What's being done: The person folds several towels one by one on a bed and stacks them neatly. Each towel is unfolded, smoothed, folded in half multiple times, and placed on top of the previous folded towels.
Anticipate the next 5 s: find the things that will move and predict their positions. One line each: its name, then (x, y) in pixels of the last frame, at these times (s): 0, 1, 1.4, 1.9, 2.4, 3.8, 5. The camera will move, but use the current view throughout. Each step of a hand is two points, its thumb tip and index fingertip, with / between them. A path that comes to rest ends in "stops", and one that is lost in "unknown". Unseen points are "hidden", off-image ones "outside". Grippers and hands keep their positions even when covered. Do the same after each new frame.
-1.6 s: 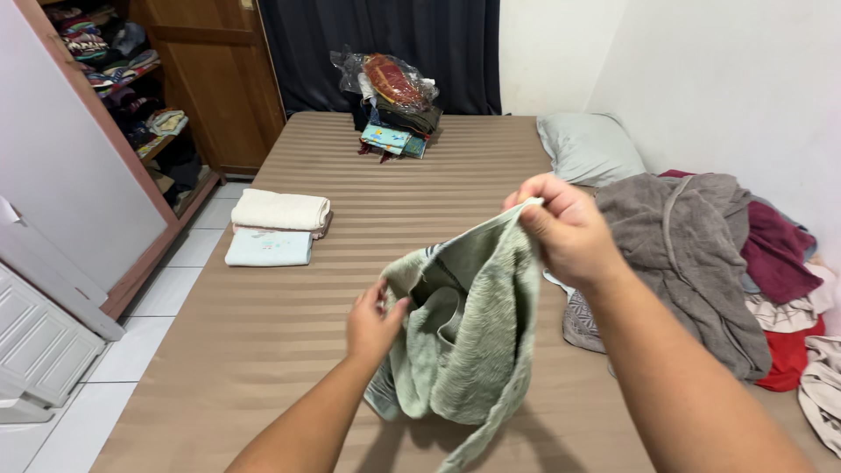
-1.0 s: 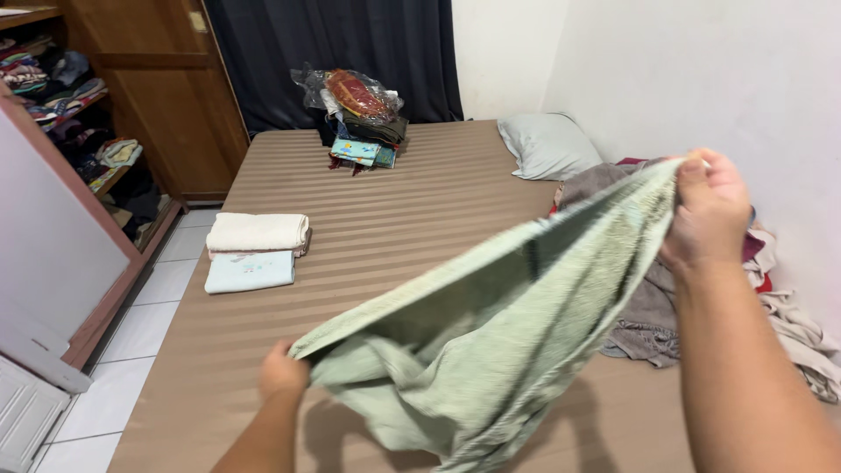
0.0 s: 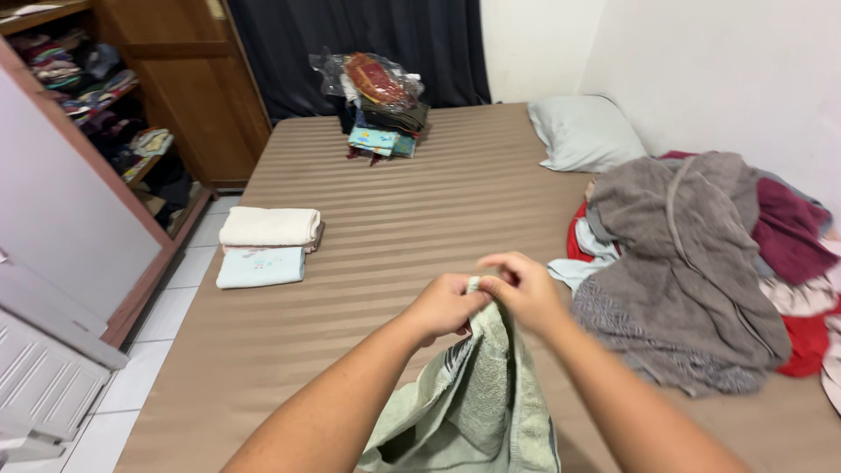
light green towel with dark patterned band: (476, 394) (404, 348) (369, 415) (407, 405) (411, 395) (421, 349) (409, 214)
left hand: (491, 291)/(490, 299) (219, 211)/(237, 203) (190, 317)/(200, 310) (206, 334)/(218, 328) (207, 356)/(219, 350) (192, 318)/(204, 306) (196, 286)/(211, 293)
right hand: (481, 287)/(482, 275) (494, 364)/(500, 361) (519, 463)/(530, 455) (594, 365)/(610, 373) (615, 340)/(608, 337) (652, 295)/(644, 274) (655, 250)/(645, 241)

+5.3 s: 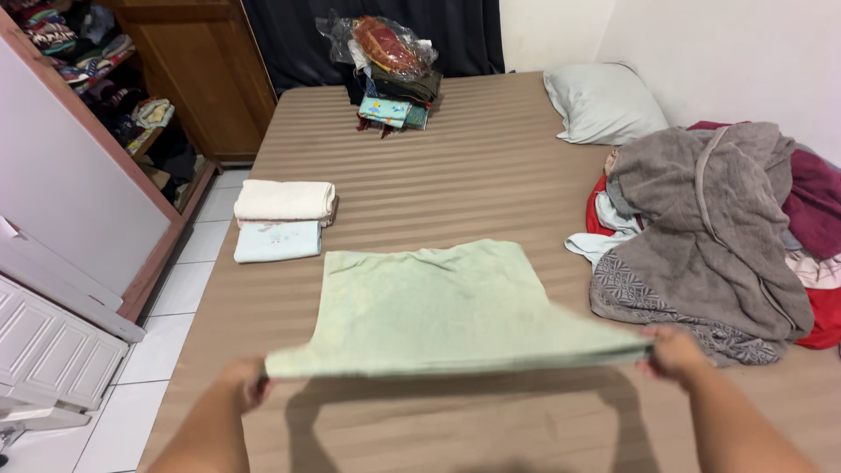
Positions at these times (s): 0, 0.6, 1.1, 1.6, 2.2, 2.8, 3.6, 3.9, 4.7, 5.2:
light green towel with dark patterned band: (434, 313) (456, 287) (452, 361) (463, 170) (437, 317) (446, 340) (450, 342) (451, 331) (450, 286) (445, 274)
left hand: (266, 355)/(274, 364) (243, 312)/(256, 311) (277, 320)/(293, 325) (159, 161)/(196, 135) (275, 396)/(280, 398) (273, 471)/outside outside (283, 431)/(283, 429) (305, 260)/(307, 257) (319, 232)/(322, 227)
right hand: (656, 342)/(640, 335) (666, 301)/(658, 283) (632, 301)/(615, 298) (747, 124)/(749, 107) (633, 408)/(616, 392) outside outside (629, 418)/(622, 425) (572, 246)/(567, 250) (558, 219)/(551, 221)

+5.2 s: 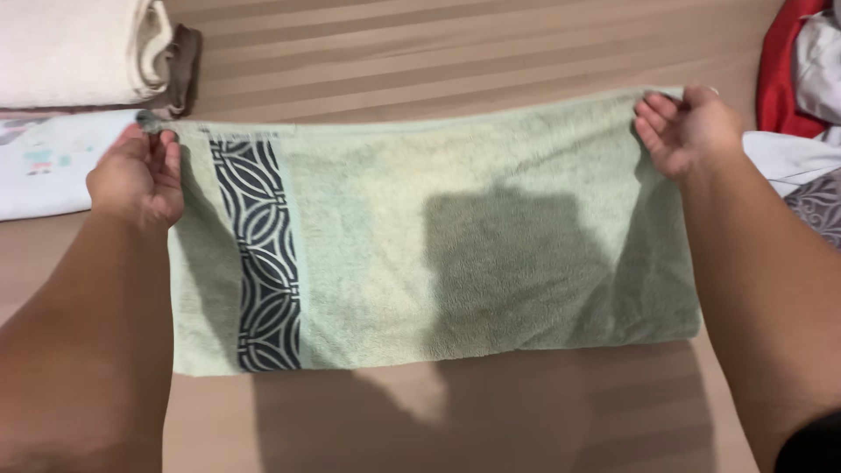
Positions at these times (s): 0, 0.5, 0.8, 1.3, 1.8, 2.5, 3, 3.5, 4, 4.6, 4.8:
light green towel with dark patterned band: (427, 236) (418, 238) (427, 238) (422, 232) (415, 251) (415, 251) (415, 251) (420, 280) (403, 387) (414, 453) outside
left hand: (137, 138)/(146, 122) (286, 171)/(267, 135) (273, 167)/(263, 140) (278, 131)/(265, 106) (385, 184)/(378, 138) (508, 317)/(509, 272) (202, 343)/(120, 373) (218, 394)/(210, 389) outside outside outside
right hand: (689, 92)/(671, 99) (594, 142)/(624, 112) (637, 122)/(650, 130) (656, 125)/(665, 131) (445, 246)/(455, 200) (503, 309)/(510, 270) (587, 335)/(629, 336) (613, 352)/(606, 347) (619, 462)/(611, 454) outside outside

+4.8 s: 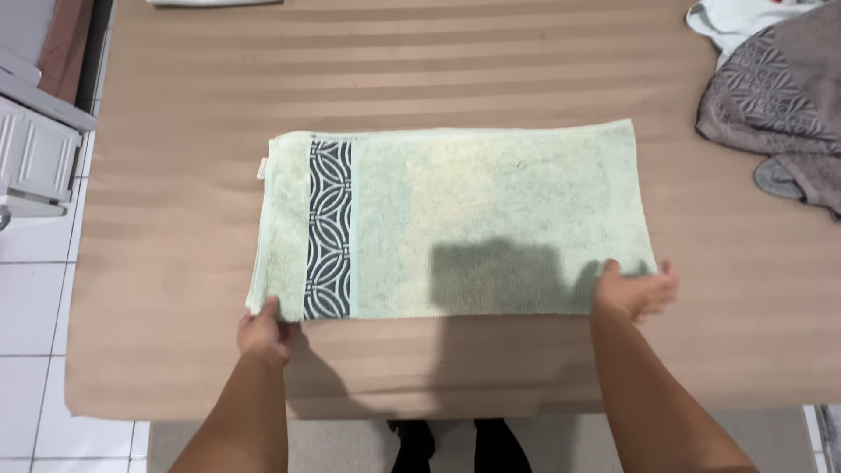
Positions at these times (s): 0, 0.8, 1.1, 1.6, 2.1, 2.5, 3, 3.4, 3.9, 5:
light green towel with dark patterned band: (449, 223) (460, 192) (460, 192) (460, 192) (460, 192) (460, 192) (471, 219) (497, 199) (455, 192) (449, 205)
left hand: (271, 304)/(264, 308) (303, 248)/(289, 219) (293, 224)/(277, 195) (320, 171)/(312, 145) (348, 186)/(324, 150) (565, 288)/(564, 262) (633, 313)/(619, 277) (616, 267)/(602, 256) (519, 266)/(524, 257) (528, 284)/(520, 259)
right hand: (613, 269)/(664, 271) (365, 255)/(362, 216) (414, 190)/(430, 154) (361, 174)/(355, 147) (554, 209)/(571, 180) (626, 237)/(635, 225) (607, 178)/(603, 180) (612, 156)/(609, 156) (566, 108)/(576, 89) (528, 185)/(530, 150)

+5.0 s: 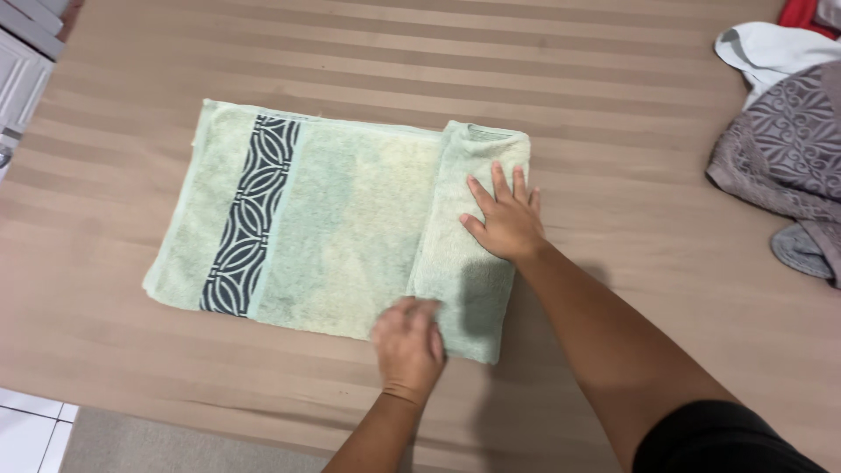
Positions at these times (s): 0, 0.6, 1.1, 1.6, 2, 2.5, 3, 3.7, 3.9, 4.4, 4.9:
light green towel with dark patterned band: (352, 226) (362, 230) (360, 228) (352, 223) (321, 209) (300, 224) (286, 236) (233, 238) (221, 239) (222, 237) (212, 233)
left hand: (439, 329)/(432, 300) (495, 363)/(484, 298) (483, 346)/(475, 291) (419, 295)/(431, 289) (340, 297)/(364, 284) (344, 238)/(330, 205) (330, 228)/(318, 194) (231, 205)/(267, 199) (227, 232)/(231, 202) (195, 232)/(187, 202) (193, 222)/(169, 217)
right hand: (461, 214)/(470, 175) (500, 203)/(524, 170) (501, 201)/(505, 191) (475, 165)/(495, 146) (376, 178)/(390, 131) (387, 261)/(424, 228) (360, 290)/(386, 257) (251, 251)/(242, 216) (264, 244)/(264, 215) (209, 257)/(222, 212) (221, 221)/(265, 179)

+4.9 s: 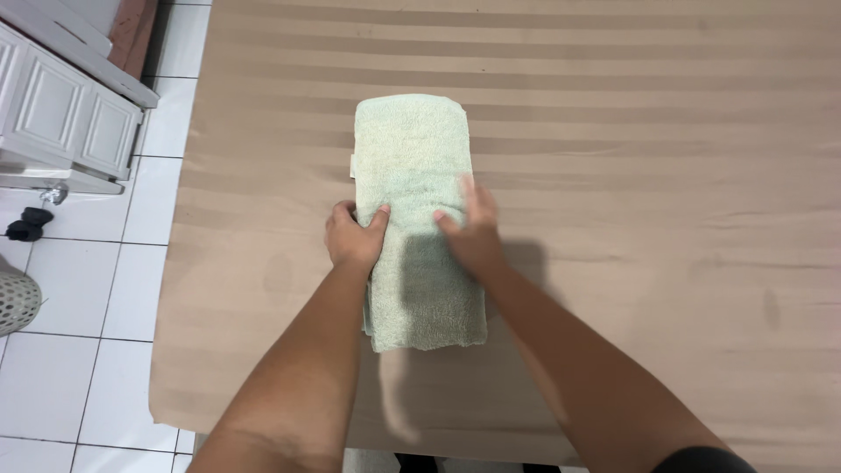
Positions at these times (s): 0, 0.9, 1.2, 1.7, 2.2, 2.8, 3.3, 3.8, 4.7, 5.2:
light green towel with dark patterned band: (418, 221) (384, 286) (369, 313) outside outside outside outside outside outside outside
left hand: (385, 212)/(351, 209) (343, 266)/(361, 207) (44, 271)/(87, 158) outside/(148, 452) outside outside outside outside outside outside
right hand: (434, 208)/(467, 167) (468, 269)/(422, 233) (503, 318)/(432, 253) outside/(472, 366) outside/(76, 458) outside outside outside outside outside

